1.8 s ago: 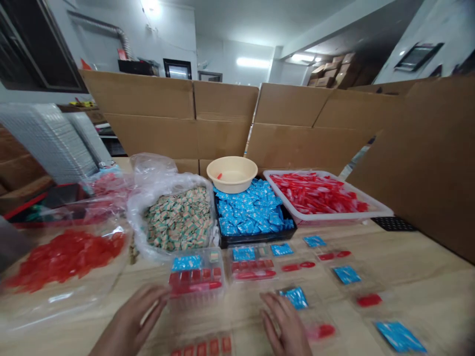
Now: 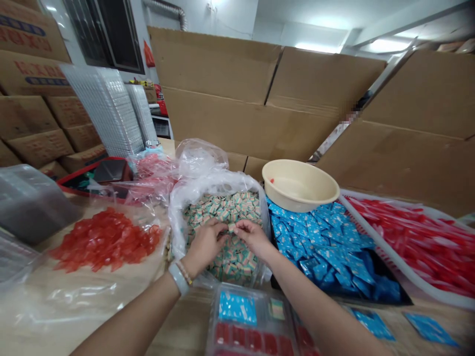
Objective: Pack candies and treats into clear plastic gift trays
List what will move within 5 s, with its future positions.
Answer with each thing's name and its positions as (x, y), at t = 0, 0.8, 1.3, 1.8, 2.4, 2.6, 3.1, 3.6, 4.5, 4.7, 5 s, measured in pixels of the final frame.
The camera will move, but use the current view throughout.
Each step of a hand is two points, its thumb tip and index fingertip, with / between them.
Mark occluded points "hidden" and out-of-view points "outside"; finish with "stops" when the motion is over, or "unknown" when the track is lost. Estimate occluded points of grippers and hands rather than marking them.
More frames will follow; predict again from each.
left hand: (226, 235)/(230, 234) (231, 229)/(231, 230) (224, 240)/(226, 241) (225, 246)/(225, 250) (212, 240)/(215, 240) (217, 227)/(220, 228) (219, 227)/(222, 228) (209, 238)/(216, 236) (214, 235)/(224, 229) (215, 237)/(226, 230) (216, 238)/(223, 232)
right hand: (234, 229)/(237, 232) (233, 230)/(232, 229) (242, 239)/(238, 243) (244, 245)/(240, 251) (241, 242)/(237, 244) (240, 242)/(237, 246) (240, 250)/(233, 247) (236, 242)/(228, 238) (232, 238)/(226, 236) stops

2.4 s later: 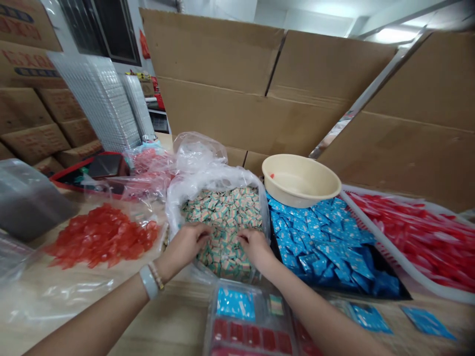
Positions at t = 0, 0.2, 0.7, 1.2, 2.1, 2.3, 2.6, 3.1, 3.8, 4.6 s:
left hand: (210, 236)/(213, 237) (215, 223)/(218, 224) (218, 223)/(220, 224) (207, 234)/(214, 233) (212, 232)/(222, 225) (213, 234)/(224, 226) (214, 235)/(221, 228) (208, 227)/(209, 224) (211, 243)/(220, 235) (207, 252)/(215, 244)
right hand: (240, 238)/(236, 240) (239, 239)/(236, 242) (239, 247)/(231, 243) (235, 238)/(227, 235) (231, 234)/(225, 233) (230, 234)/(225, 233) (229, 236)/(223, 234) (236, 232)/(229, 231) (236, 231)/(228, 229) (231, 241)/(222, 245)

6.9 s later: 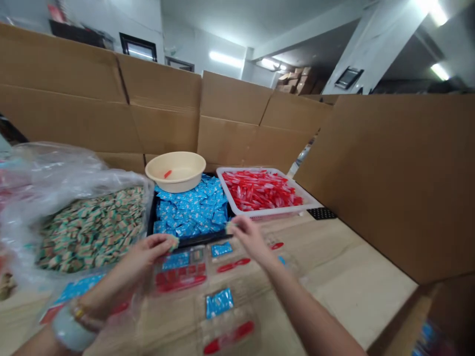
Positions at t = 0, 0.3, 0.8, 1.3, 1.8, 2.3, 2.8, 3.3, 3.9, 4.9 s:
small green and tan striped candy: (206, 244) (241, 243) hidden hidden hidden (242, 249) (242, 249) (242, 249) (242, 249) hidden
small green and tan striped candy: (231, 227) (283, 251) (265, 262) (258, 243) (256, 277) (251, 283) (247, 290) (253, 285) (254, 286) hidden
right hand: (228, 229)/(229, 227) (282, 251)/(282, 251) (267, 262)/(266, 262) (259, 241)/(260, 242) (255, 277)/(253, 275) (252, 293)/(241, 288) (251, 286)/(250, 290) (261, 292)/(253, 291) (260, 298)/(254, 297) (78, 237)/(69, 241)

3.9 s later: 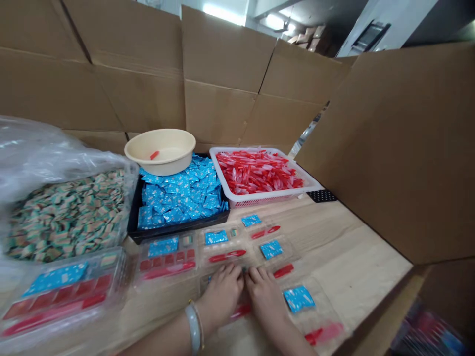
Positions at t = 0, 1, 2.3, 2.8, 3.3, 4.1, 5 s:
left hand: (239, 287)/(245, 284) outside/(0, 237) (11, 254)/(28, 249) (22, 247)/(41, 240) (12, 245)/(27, 238) (18, 255)/(34, 251) (39, 254)/(56, 254)
right hand: (251, 283)/(245, 281) (41, 227)/(32, 231) (51, 240)/(47, 245) (32, 244)/(24, 244) (55, 237)/(50, 242) (66, 244)/(57, 252) (81, 240)/(77, 243)

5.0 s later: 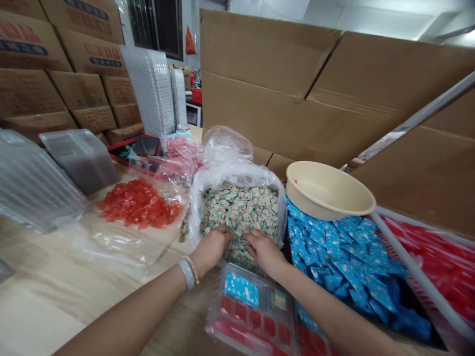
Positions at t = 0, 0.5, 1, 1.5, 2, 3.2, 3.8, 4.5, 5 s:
left hand: (227, 241)/(231, 246) (223, 238)/(228, 237) (225, 241)/(229, 242) (222, 242)/(228, 243) (224, 245)/(231, 244) (231, 249)/(236, 254) (254, 246)/(261, 241) outside outside
right hand: (248, 245)/(243, 245) (243, 234)/(235, 238) (246, 238)/(235, 236) (247, 242)/(240, 239) (243, 243)/(239, 243) (247, 249)/(242, 251) unknown

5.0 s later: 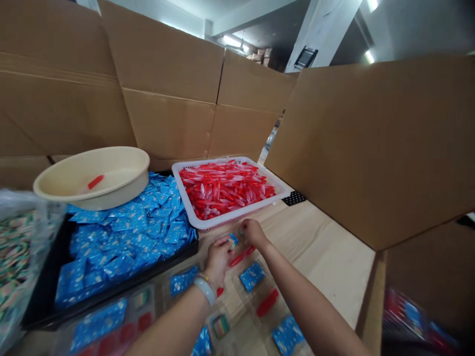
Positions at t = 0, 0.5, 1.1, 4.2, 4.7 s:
small green and tan striped candy: (231, 247) (232, 244) (251, 243) (269, 255) hidden
left hand: (233, 243)/(232, 239) (235, 241)/(234, 237) (254, 243)/(250, 231) (268, 248)/(267, 252) (263, 265)/(267, 269)
right hand: (245, 230)/(241, 230) (248, 231)/(245, 233) (253, 244)/(252, 242) (277, 258)/(272, 259) (274, 262)/(272, 265)

